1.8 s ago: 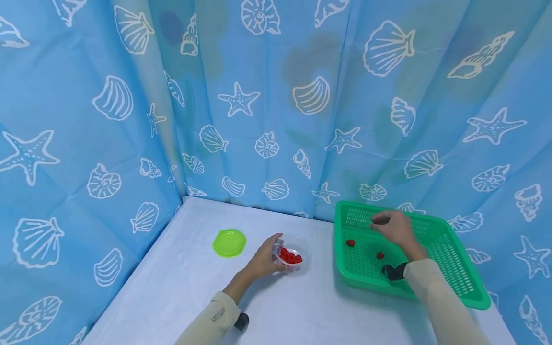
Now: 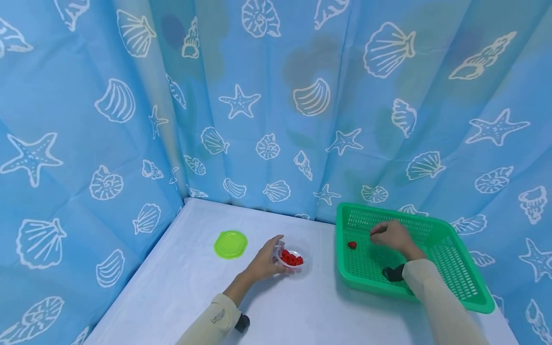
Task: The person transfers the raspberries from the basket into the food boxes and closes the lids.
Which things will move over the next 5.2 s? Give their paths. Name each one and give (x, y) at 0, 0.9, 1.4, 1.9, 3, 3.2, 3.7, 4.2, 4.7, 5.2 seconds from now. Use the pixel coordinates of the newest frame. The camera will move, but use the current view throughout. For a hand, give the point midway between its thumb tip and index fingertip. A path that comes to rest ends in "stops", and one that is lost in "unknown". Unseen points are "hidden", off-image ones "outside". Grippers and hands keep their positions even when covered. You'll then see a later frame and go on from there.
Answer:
red raspberry: (373, 233) (322, 217) (301, 233) (296, 244) (292, 251) stops
right hand: (370, 233) (321, 217) (300, 233) (296, 242) (295, 242) (304, 229) (347, 206) (355, 229) (354, 241) (352, 241)

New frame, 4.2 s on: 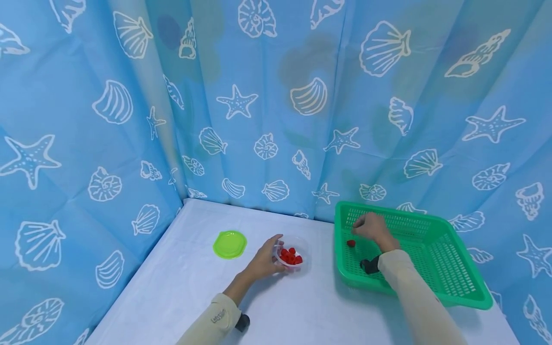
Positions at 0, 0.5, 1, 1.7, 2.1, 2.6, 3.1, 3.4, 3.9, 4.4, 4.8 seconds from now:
red raspberry: (350, 243) (350, 243) (350, 243) (353, 225) (347, 216) (326, 217) (302, 237) (295, 244) (293, 250) (292, 249) (288, 245)
right hand: (354, 227) (352, 239) (351, 240) (354, 220) (348, 213) (326, 216) (304, 234) (297, 242) stops

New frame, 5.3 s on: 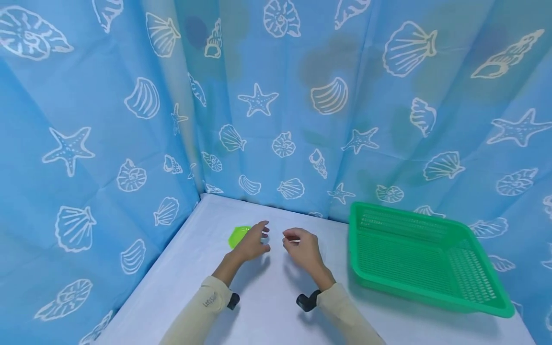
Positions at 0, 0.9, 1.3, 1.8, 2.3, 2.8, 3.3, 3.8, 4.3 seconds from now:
lime green plastic lid: (243, 238) (243, 238) (244, 239) (246, 241) (251, 227) (261, 226) (295, 232) (302, 243) (306, 246)
left hand: (275, 231) (237, 223) (236, 222) (238, 223) (243, 221) (251, 218) (284, 223) (291, 232) (295, 235)
right hand: (287, 234) (264, 240) (264, 239) (267, 235) (270, 228) (282, 220) (316, 226) (323, 240) (328, 244)

